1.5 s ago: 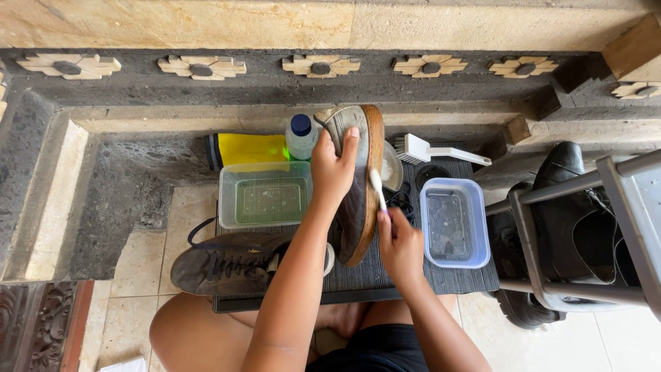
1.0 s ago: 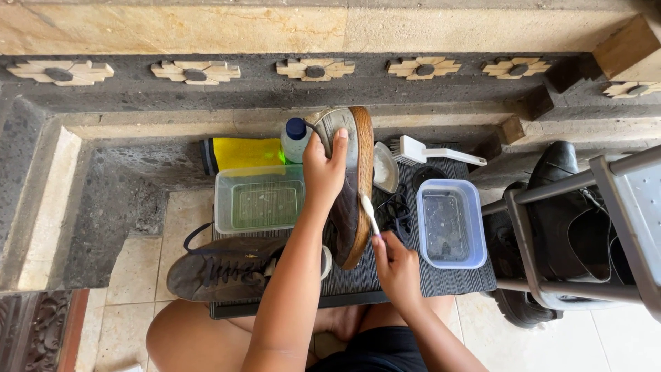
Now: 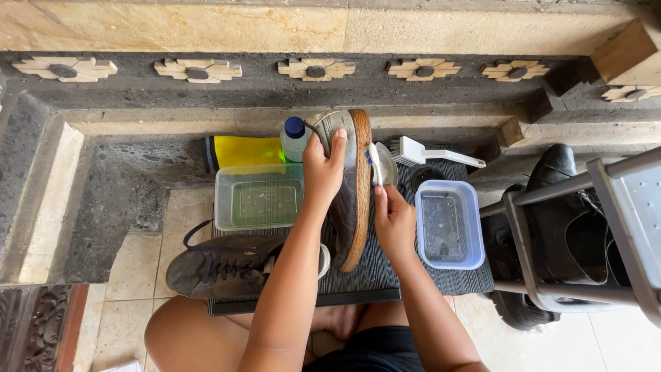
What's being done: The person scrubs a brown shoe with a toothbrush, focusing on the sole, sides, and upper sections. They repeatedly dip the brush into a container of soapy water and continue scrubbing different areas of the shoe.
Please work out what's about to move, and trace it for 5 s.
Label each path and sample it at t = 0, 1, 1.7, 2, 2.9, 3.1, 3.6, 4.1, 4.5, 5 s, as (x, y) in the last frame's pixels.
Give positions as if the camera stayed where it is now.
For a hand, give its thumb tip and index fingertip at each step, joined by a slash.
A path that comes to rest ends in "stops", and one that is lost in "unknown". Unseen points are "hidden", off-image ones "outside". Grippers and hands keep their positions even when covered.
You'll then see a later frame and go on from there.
brown unlaced shoe with tan sole: (349, 190) (352, 194) (352, 192) (352, 194) (347, 207) (348, 211) (346, 216) stops
white and purple toothbrush: (380, 182) (376, 230) (377, 235) (379, 182) (380, 221) (383, 209) (380, 223) (382, 206) (378, 187) (382, 205)
left hand: (336, 136)/(337, 141) (344, 133)/(336, 153) (341, 135)/(339, 137) (341, 136)/(340, 138) (340, 140)/(337, 160) (341, 142)/(338, 161) (338, 147)/(336, 165) (342, 150)/(339, 168) stops
right hand: (381, 188)/(374, 206) (377, 241)/(376, 249) (378, 241)/(374, 255) (381, 189)/(377, 207) (383, 229)/(381, 235) (384, 215)/(384, 224) (382, 229)/(384, 242) (382, 212)/(388, 227) (378, 192)/(382, 201) (382, 211)/(387, 225)

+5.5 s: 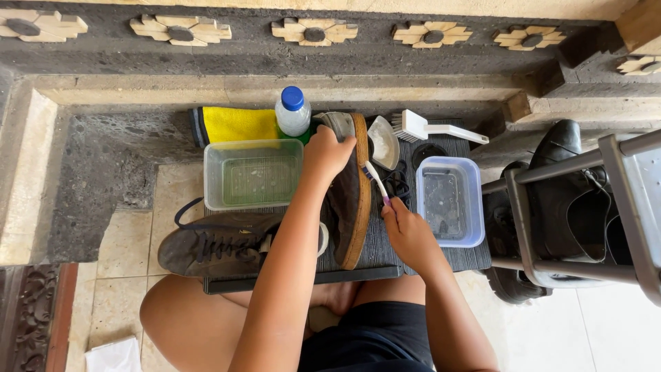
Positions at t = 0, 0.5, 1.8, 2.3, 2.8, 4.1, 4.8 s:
brown unlaced shoe with tan sole: (351, 191) (346, 190) (348, 166) (352, 166) (350, 170) (350, 188) (343, 186)
white and purple toothbrush: (384, 195) (388, 223) (380, 178) (385, 155) (386, 161) (284, 177) (294, 174)
left hand: (354, 139)/(327, 135) (348, 143)/(324, 116) (368, 229)/(352, 184) (393, 238)/(355, 168) (361, 218)/(348, 172) (352, 221)/(330, 211) (346, 218)/(326, 207)
right hand: (386, 207)/(384, 209) (394, 235)/(390, 235) (381, 186)/(373, 203) (381, 169)/(377, 161) (396, 161)/(379, 173) (300, 156)/(284, 167) (304, 152)/(293, 164)

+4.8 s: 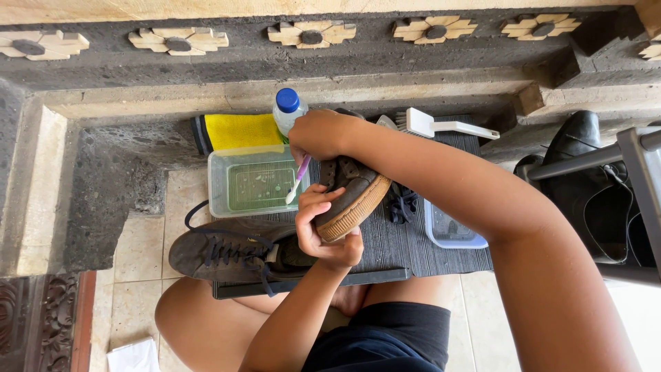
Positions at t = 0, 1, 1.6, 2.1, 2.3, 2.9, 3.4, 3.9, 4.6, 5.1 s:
white and purple toothbrush: (301, 174) (325, 138) (398, 169) (388, 173) (407, 156) (404, 157) (406, 153) (406, 165) (386, 187) (384, 186)
left hand: (351, 218)/(331, 208) (346, 217)/(319, 201) (347, 213)/(322, 197) (352, 211)/(325, 193) (349, 212)/(322, 195) (350, 216)/(323, 199) (353, 221)/(330, 206) (353, 225)/(334, 209) (344, 223)/(320, 207) (345, 221)/(319, 205)
right hand: (310, 151)/(300, 164) (351, 124)/(329, 130) (404, 141)/(413, 177) (398, 149)/(406, 177) (413, 146)/(414, 167) (409, 146)/(410, 165) (412, 136)/(412, 156) (410, 147)/(408, 164) (397, 163)/(393, 180) (394, 161)/(393, 178)

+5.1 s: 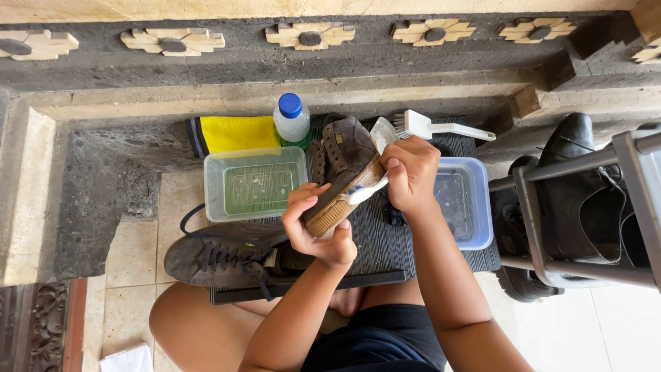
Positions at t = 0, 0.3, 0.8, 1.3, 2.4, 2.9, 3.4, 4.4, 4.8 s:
white and purple toothbrush: (381, 183) (401, 160) (399, 157) (401, 152) (398, 151) (391, 154) (389, 150) (395, 151) (393, 161)
left hand: (344, 218)/(317, 203) (344, 214)/(319, 198) (343, 207)/(319, 189) (343, 211)/(318, 191) (343, 214)/(319, 195) (333, 216)/(304, 198) (333, 217)/(303, 199) (336, 219)/(308, 203) (336, 222)/(307, 204)
right hand: (391, 158)/(390, 175) (406, 147)/(401, 161) (400, 145)/(396, 159) (406, 146)/(403, 161) (399, 143)/(395, 157) (395, 152)/(389, 164) (393, 145)/(388, 159) (398, 146)/(390, 157) (401, 153)/(390, 165)

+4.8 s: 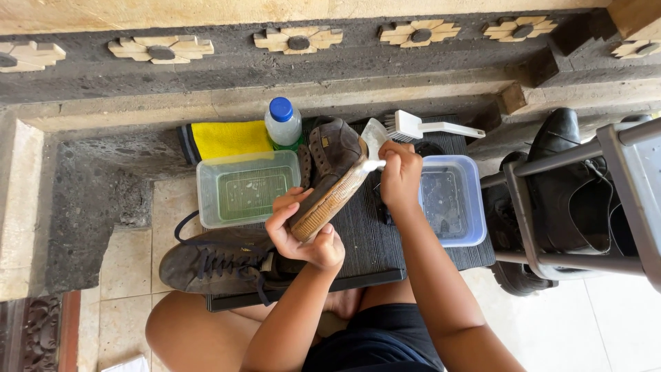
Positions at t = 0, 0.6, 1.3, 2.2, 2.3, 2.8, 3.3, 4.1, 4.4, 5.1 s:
brown unlaced shoe with tan sole: (330, 178) (331, 177) (331, 177) (333, 175) (334, 175) (336, 173) (325, 175) (312, 176) (311, 178) (315, 174)
white and purple toothbrush: (383, 163) (388, 153) (384, 159) (392, 158) (391, 158) (390, 149) (377, 154) (364, 158) (370, 155) (360, 165)
left hand: (329, 226)/(299, 209) (329, 222)/(301, 208) (333, 221)/(304, 207) (335, 215)/(308, 200) (336, 214)/(309, 200) (337, 214)/(310, 200) (313, 225)/(286, 209) (289, 228)/(259, 211) (288, 229)/(259, 211) (298, 223)/(269, 205)
right hand: (391, 155)/(381, 168) (394, 151)/(387, 161) (391, 149)/(384, 162) (398, 152)/(392, 166) (397, 152)/(390, 165) (398, 147)/(393, 160) (384, 150)/(379, 163) (371, 146)/(363, 161) (378, 144)/(370, 154) (368, 155)/(363, 176)

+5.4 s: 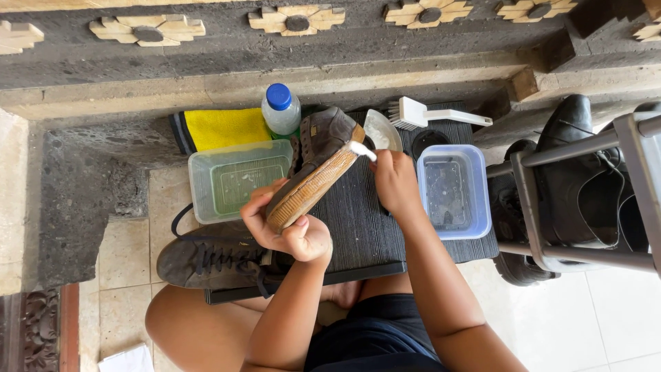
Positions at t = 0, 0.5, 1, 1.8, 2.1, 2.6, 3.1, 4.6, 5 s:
brown unlaced shoe with tan sole: (317, 166) (323, 166) (340, 159) (352, 151) (356, 153) (356, 154) (360, 152) (352, 155) (363, 156)
white and purple toothbrush: (372, 156) (379, 150) (402, 157) (407, 161) (410, 159) (400, 165) (407, 156) (409, 164) (413, 162)
left hand: (300, 220)/(271, 201) (316, 213)/(285, 192) (338, 192)/(323, 170) (356, 184)/(354, 152) (361, 187)/(356, 155) (363, 190)/(363, 159) (370, 182)/(378, 146) (312, 171)/(355, 159) (342, 182)/(377, 172)
right hand: (381, 155)/(375, 178) (388, 151)/(381, 171) (412, 149)/(399, 169) (417, 146)/(402, 171) (422, 145)/(410, 171) (417, 147)/(407, 177) (424, 143)/(410, 168) (419, 159)/(415, 179) (428, 153)/(418, 178)

